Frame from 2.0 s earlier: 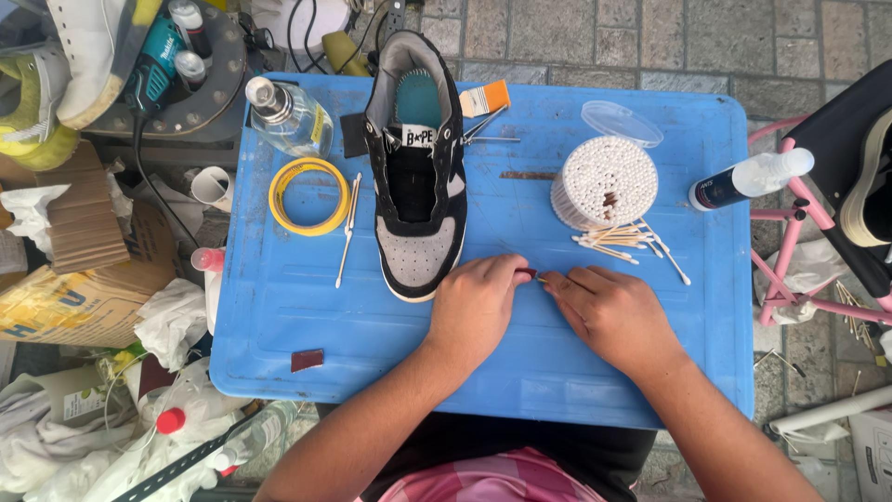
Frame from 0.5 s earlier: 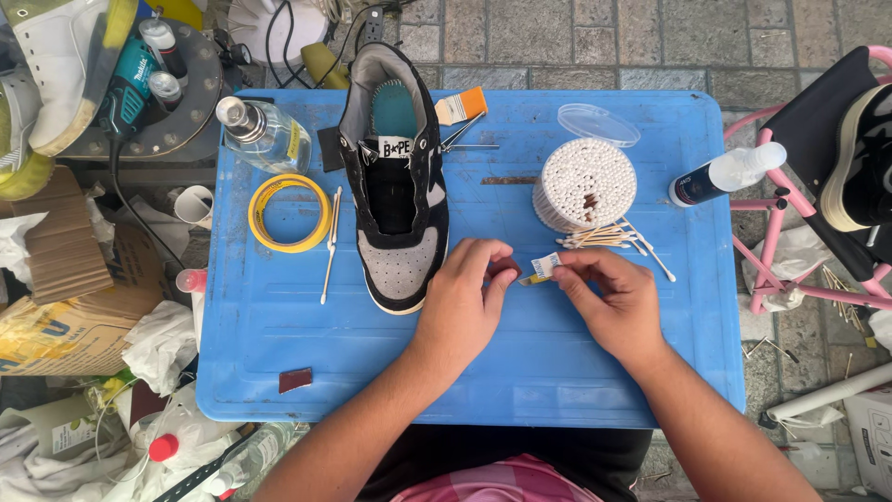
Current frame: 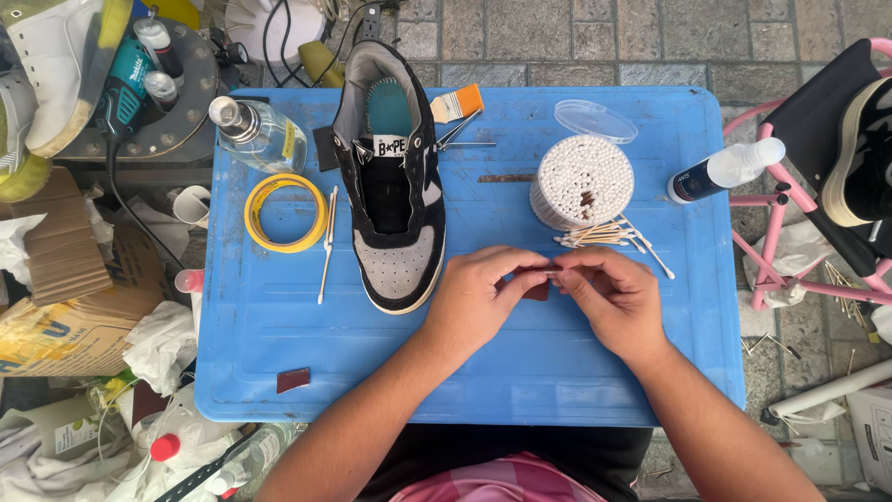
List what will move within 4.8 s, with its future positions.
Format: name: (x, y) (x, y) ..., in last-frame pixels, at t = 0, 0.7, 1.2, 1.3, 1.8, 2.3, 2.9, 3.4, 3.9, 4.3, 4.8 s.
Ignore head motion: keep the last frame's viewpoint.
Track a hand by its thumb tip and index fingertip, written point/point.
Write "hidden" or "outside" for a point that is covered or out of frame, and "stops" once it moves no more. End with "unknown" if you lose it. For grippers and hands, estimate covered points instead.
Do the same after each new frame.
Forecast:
small folded sandpaper strip: (549, 269) (548, 279) (546, 276) (546, 278) (526, 243) (521, 248) (508, 286) (473, 268) (461, 275) stops
square maroon sandpaper piece: (537, 291) (537, 291) (537, 291) (537, 291) (535, 282) (609, 248) (619, 237) stops
left hand: (549, 277)/(551, 258) (535, 290)/(543, 274) (545, 285)/(540, 271) (544, 289)/(541, 281) (513, 249)/(514, 239) (514, 255)/(502, 254) (506, 297)/(488, 292) (451, 252)/(352, 175) (444, 249)/(360, 171) stops
right hand: (565, 281)/(563, 264) (563, 287)/(559, 269) (556, 281)/(554, 268) (555, 281)/(554, 272) (535, 299)/(534, 272) (619, 240)/(625, 234) (527, 282)/(520, 274) (476, 270)/(470, 257) (468, 265)/(468, 259) (470, 268)/(473, 266) (470, 273)/(471, 271)

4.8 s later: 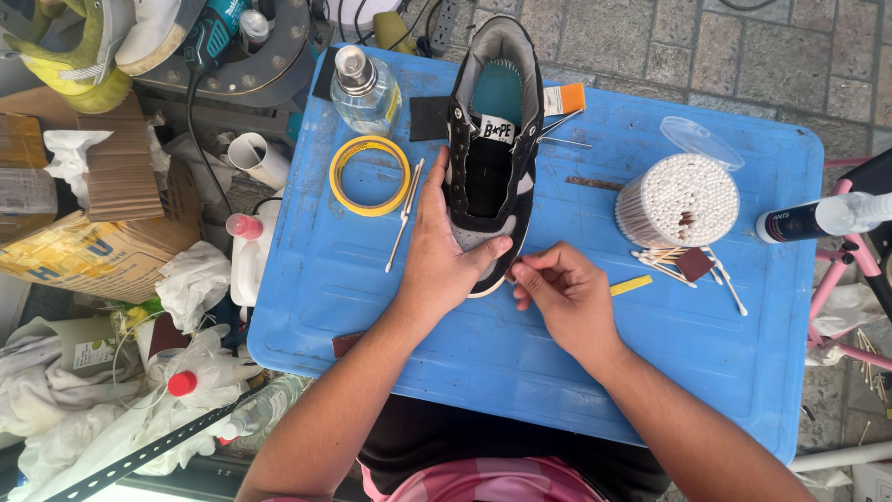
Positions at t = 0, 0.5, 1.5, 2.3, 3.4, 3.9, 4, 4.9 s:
small folded sandpaper strip: (510, 273) (508, 278) (508, 276) (499, 304) (522, 252) (519, 253) (518, 257) (510, 273)
right hand: (521, 271)/(523, 269) (517, 273)/(518, 271) (517, 273)/(520, 271) (507, 300)/(510, 296) (527, 262)/(530, 253) (526, 262)/(528, 255) (522, 265)/(525, 257) (515, 276)/(518, 271)

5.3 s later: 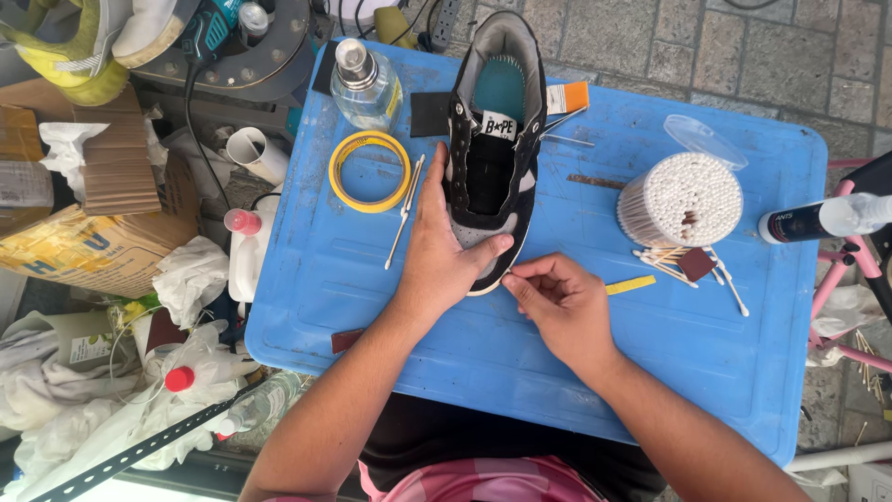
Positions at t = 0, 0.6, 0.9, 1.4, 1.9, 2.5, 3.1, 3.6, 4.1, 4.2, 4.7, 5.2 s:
small folded sandpaper strip: (505, 278) (504, 281) (509, 272) (512, 269) (510, 270) (509, 276) (505, 280) (534, 253) (520, 263) (519, 260) (511, 273) (536, 252)
right hand: (510, 282)/(515, 279) (509, 284)/(512, 278) (513, 280)/(517, 276) (516, 278)/(520, 274) (515, 280)/(518, 278) (514, 283)/(517, 282) (512, 282)/(516, 282) (539, 259)/(545, 253) (523, 270)/(529, 266) (524, 268)/(528, 264) (517, 279)/(518, 275) (542, 261)/(541, 253)

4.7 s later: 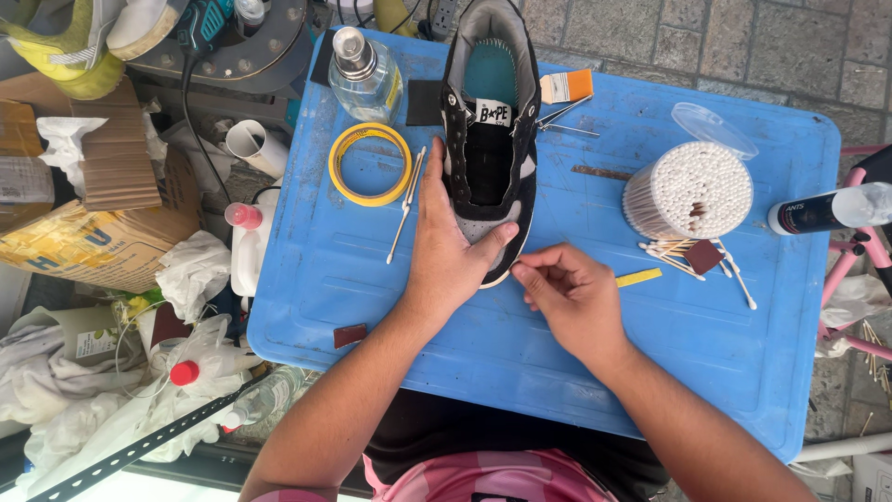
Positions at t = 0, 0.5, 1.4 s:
small folded sandpaper strip: (514, 265) (540, 244) (546, 253)
left hand: (514, 226)/(431, 140) (508, 218)/(433, 136) (504, 134)/(470, 160)
right hand: (520, 271)/(522, 267) (546, 253)/(545, 244) (558, 262)/(553, 252)

